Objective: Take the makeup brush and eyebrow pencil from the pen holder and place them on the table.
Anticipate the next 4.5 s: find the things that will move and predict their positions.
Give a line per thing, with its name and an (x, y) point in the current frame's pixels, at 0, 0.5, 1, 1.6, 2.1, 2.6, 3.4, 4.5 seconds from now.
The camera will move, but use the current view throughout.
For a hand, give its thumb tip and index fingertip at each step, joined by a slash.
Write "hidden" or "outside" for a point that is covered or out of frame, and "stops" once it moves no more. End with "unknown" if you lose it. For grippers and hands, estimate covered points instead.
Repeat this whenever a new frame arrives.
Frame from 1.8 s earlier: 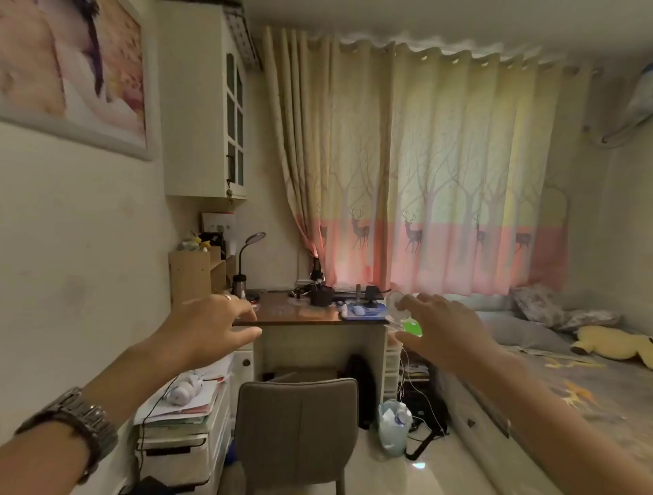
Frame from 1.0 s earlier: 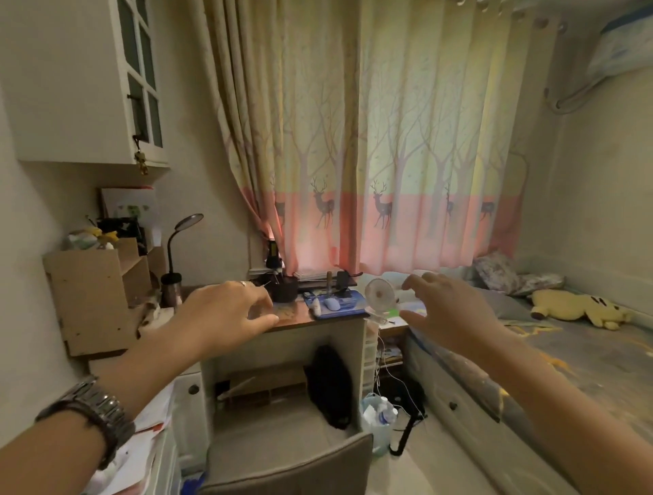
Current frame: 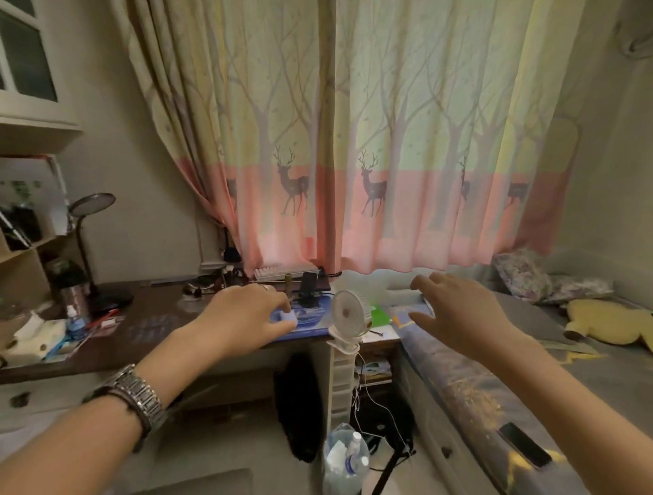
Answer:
left hand: (302, 314)/(295, 304) (292, 276)/(287, 267) (233, 268)/(227, 263) (224, 246)/(217, 245) (212, 253)/(209, 253) (197, 256)/(198, 259) (214, 278)/(218, 276) (213, 280)/(219, 274)
right hand: (407, 306)/(411, 280) (359, 271)/(361, 257) (289, 260)/(289, 251) (263, 238)/(264, 231) (243, 246)/(244, 239) (225, 265)/(232, 260) (224, 280)/(231, 274) (227, 271)/(232, 261)

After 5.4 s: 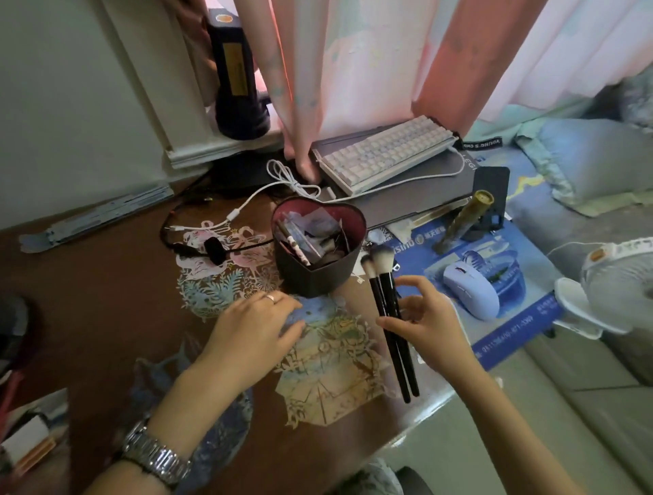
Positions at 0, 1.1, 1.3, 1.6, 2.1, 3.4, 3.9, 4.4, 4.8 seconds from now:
pair of black makeup brushes: (391, 322) (374, 342) (376, 341) (365, 317) stops
pair of slim eyebrow pencils: (294, 243) (294, 243) (294, 243) (294, 243) (294, 243) (308, 211) (346, 290) (346, 362) (343, 364)
left hand: (308, 314)/(306, 294) (318, 330)/(316, 316) (317, 324)/(313, 309) (305, 299)/(299, 287) (283, 261)/(278, 248) (280, 269)/(278, 256) (296, 297)/(294, 282) (290, 346)/(289, 320) (293, 356)/(288, 317)
right hand: (378, 320)/(389, 286) (360, 343)/(366, 312) (361, 334)/(370, 309) (382, 277)/(386, 259) (293, 234)/(306, 220) (294, 188)/(297, 181) (332, 266)/(334, 258) (330, 340)/(338, 332) (320, 344)/(334, 333)

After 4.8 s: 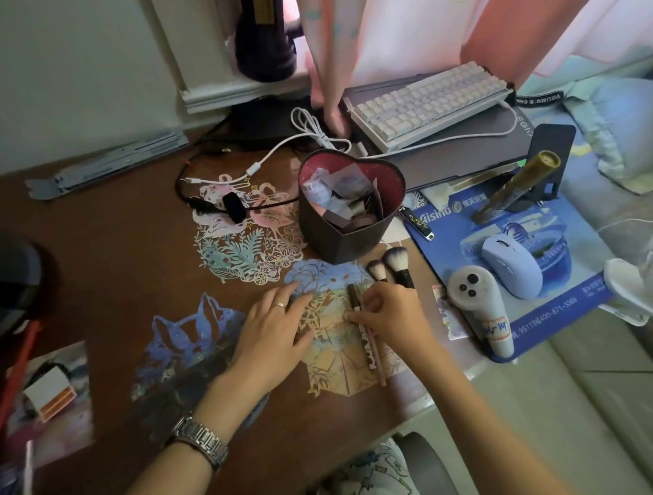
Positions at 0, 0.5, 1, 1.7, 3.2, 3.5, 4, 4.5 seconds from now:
black rectangular cosmetic tube with silver cap: (337, 219) (337, 219) (337, 219) (334, 225) (347, 286) (347, 305) (342, 329) (346, 327)
left hand: (317, 324)/(312, 284) (317, 324)/(313, 284) (319, 318)/(314, 279) (318, 317)/(313, 281) (336, 289)/(338, 272) (341, 313)/(336, 293) (339, 333)/(334, 323) (345, 331)/(340, 324)
right hand: (345, 313)/(361, 303) (347, 312)/(365, 299) (361, 198)/(367, 184) (319, 213)/(325, 208) (350, 280)/(346, 265) (349, 299)/(347, 288) (374, 270)/(372, 272) (382, 260)/(380, 262)

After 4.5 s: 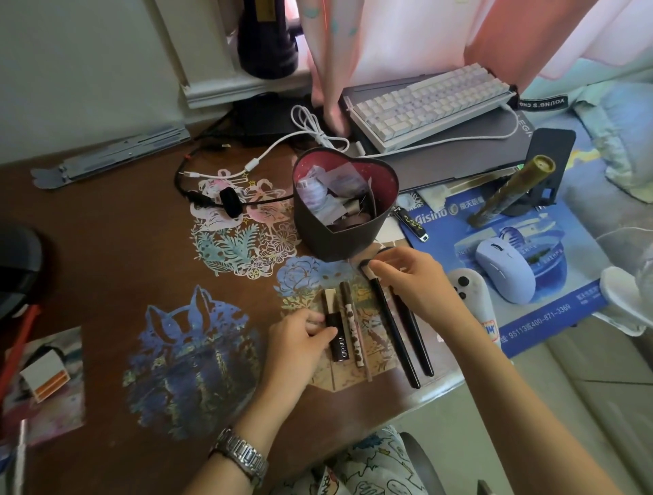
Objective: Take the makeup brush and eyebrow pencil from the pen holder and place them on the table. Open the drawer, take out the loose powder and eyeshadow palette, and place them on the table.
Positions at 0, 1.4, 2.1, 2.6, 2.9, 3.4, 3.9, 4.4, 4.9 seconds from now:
left hand: (334, 328)/(329, 320) (224, 312)/(204, 276) outside outside outside outside outside outside outside
right hand: (371, 260)/(370, 261) (312, 244)/(307, 228) outside outside outside outside outside outside outside

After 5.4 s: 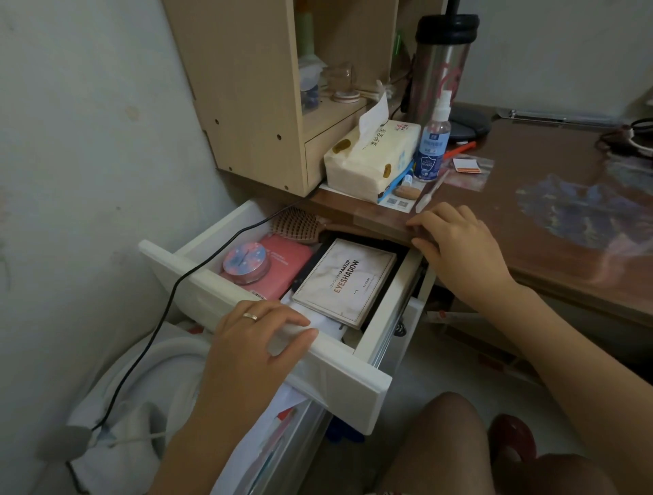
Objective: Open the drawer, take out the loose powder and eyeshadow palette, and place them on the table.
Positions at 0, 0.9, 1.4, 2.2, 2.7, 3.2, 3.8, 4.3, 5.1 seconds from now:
white drawer with dark knob: (255, 335) (272, 321) stops
round pink and blue loose powder jar: (246, 262) (257, 260) (261, 259) (298, 258) (401, 206) (620, 212) outside outside outside
left hand: (311, 331)/(305, 326) (274, 279)/(264, 251) (252, 276)/(256, 234) (316, 262)/(293, 242) (445, 216)/(401, 173) outside/(613, 173) outside outside/(648, 178) (325, 273)/(307, 267)
right hand: (416, 240)/(411, 222) (379, 236)/(376, 212) (353, 254)/(343, 231) (374, 250)/(368, 225) (463, 247)/(461, 212) outside outside outside (441, 250)/(437, 214)

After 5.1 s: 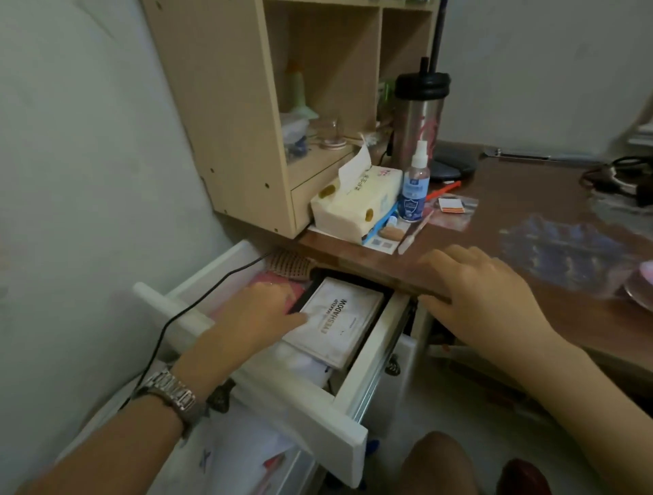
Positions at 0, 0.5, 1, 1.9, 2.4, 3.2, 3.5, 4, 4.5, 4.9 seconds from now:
round pink and blue loose powder jar: (643, 284) (643, 284) (643, 284) (643, 284) (643, 284) (643, 284) (643, 284) (643, 284) (643, 284) outside
white eyeshadow palette: (333, 320) (336, 320) (336, 317) (315, 302) (450, 256) (544, 274) (540, 275) (543, 273) (573, 269) (573, 269)
left hand: (308, 315)/(292, 309) (334, 337)/(297, 327) (329, 333)/(302, 326) (266, 279)/(277, 266) (401, 240)/(399, 223) (494, 242)/(501, 232) (496, 245)/(481, 216) (493, 245)/(479, 216) outside outside
right hand: (418, 296)/(413, 260) (397, 311)/(390, 282) (396, 315)/(389, 282) (354, 333)/(356, 266) (497, 282)/(494, 216) (562, 307)/(607, 284) (555, 303)/(596, 286) (557, 302)/(596, 270) outside outside

